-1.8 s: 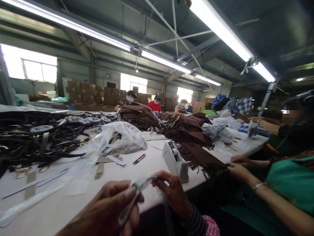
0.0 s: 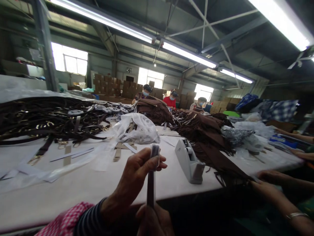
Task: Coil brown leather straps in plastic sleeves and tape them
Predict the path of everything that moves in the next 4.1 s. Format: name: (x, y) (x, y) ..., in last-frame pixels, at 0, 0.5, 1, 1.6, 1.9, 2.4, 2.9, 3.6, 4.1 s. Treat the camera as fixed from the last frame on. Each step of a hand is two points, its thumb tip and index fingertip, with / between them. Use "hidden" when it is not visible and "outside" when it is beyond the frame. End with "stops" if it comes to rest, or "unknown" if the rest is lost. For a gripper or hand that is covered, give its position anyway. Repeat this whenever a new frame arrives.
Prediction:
brown strap in clear plastic sleeve: (153, 167) (155, 192) (154, 154) (149, 184) (148, 206) (149, 213) (153, 154) (147, 170) (140, 192)
left hand: (160, 159)/(162, 158) (153, 190)/(150, 209) (158, 138)/(161, 142) (150, 202)/(151, 200) (158, 189)/(152, 219) (155, 193)/(153, 230) (157, 145)/(162, 151) (145, 183)/(144, 183) (147, 173)/(146, 193)
right hand: (151, 205)/(143, 207) (165, 172)/(169, 180) (153, 197)/(150, 202) (177, 182)/(173, 181) (171, 166)/(166, 169) (174, 173)/(168, 169) (150, 191)/(141, 198) (158, 183)/(155, 187) (162, 169)/(157, 181)

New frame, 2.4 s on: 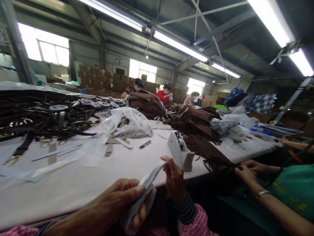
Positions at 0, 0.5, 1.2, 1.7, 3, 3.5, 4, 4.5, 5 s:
brown strap in clear plastic sleeve: (141, 200) (145, 145) (139, 161) (131, 182) (147, 157) (145, 162) (144, 161) (141, 164) (138, 169)
left hand: (147, 182)/(145, 213) (147, 136)/(153, 143) (138, 173)/(137, 173) (138, 164)/(137, 182) unknown
right hand: (166, 162)/(160, 159) (142, 181)/(134, 187) (150, 172)/(148, 177) (154, 159)/(149, 170) (151, 167)/(150, 157) (148, 171)/(148, 161) (149, 170)/(147, 161) (132, 142)/(133, 143) (124, 145)/(125, 143)

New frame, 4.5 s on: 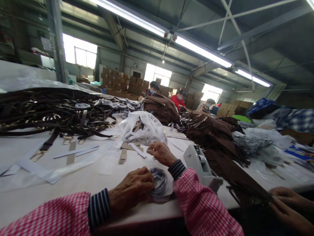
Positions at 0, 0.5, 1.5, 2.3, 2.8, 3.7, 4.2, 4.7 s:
brown strap in clear plastic sleeve: (158, 182) (154, 187) (153, 178) (165, 171) (165, 176) (166, 173) (164, 179) (169, 177)
white paper band strip: (138, 150) (134, 147) (141, 143) (169, 177) (164, 181) (167, 173) (168, 201) (169, 182)
left hand: (153, 196)/(151, 196) (153, 192)/(158, 189) (151, 191)/(151, 189) (163, 163)/(167, 165) (165, 166)/(165, 173) (169, 181)/(160, 184) (176, 180)/(163, 185) (171, 184)/(164, 183)
right hand: (148, 152)/(148, 153) (138, 152)/(139, 151) (144, 145)/(145, 148) (177, 191)/(170, 181) (172, 193)/(164, 185) (161, 179)/(163, 180) (176, 204)/(166, 193) (175, 198)/(166, 194)

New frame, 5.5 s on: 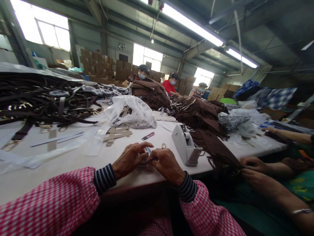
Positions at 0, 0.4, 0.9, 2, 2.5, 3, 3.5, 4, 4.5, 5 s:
brown strap in clear plastic sleeve: (148, 155) (146, 157) (141, 156) (145, 161) (144, 154) (144, 152) (148, 149) (145, 141) (147, 144) (145, 142)
white paper band strip: (148, 152) (146, 154) (143, 156) (145, 164) (145, 160) (145, 156) (147, 149) (147, 143) (149, 148) (147, 144)
piece of clear tape: hidden hidden hidden hidden hidden hidden hidden hidden (196, 145) (203, 157)
left hand: (150, 154)/(153, 148) (151, 154)/(147, 149) (147, 165)/(146, 159) (148, 167)/(153, 161) (145, 166)/(147, 163) (146, 159)/(144, 159) (149, 147)/(145, 154) (147, 146)/(144, 145) (148, 151)/(148, 149) (147, 147)/(145, 145)
right hand: (152, 161)/(150, 162) (148, 161)/(145, 158) (147, 162)/(146, 160) (146, 160)/(147, 162) (147, 161)/(146, 162) (153, 167)/(146, 158) (156, 160)/(151, 141) (200, 146)/(194, 142) (197, 144)/(199, 147) (201, 155)/(203, 161)

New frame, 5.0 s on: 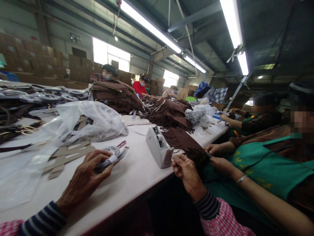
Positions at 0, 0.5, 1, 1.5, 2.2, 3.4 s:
brown strap in clear plastic sleeve: (111, 158) (117, 165) (116, 165) (118, 165) (104, 184) (105, 168)
white paper band strip: (113, 160) (120, 165) (120, 166) (116, 166) (102, 185) hidden
piece of clear tape: (174, 157) (158, 172) (123, 168) (119, 164) hidden hidden
left hand: (112, 164)/(111, 161) (119, 170)/(119, 171) (119, 170)/(119, 171) (122, 165)/(120, 173) (114, 185)/(104, 194) (33, 139)/(18, 138)
right hand: (172, 156)/(174, 160) (155, 171)/(159, 176) (122, 167)/(127, 175) (123, 162)/(129, 175) (122, 180)/(108, 178) (101, 170)/(98, 172)

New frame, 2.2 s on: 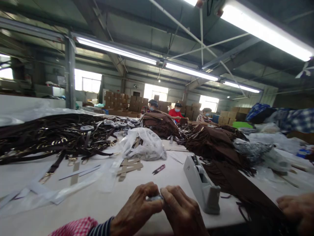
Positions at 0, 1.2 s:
brown strap in clear plastic sleeve: (155, 198) (149, 186)
left hand: (162, 202)/(155, 207) (117, 151)/(112, 149)
right hand: (167, 201)/(158, 193) (146, 188)/(144, 188)

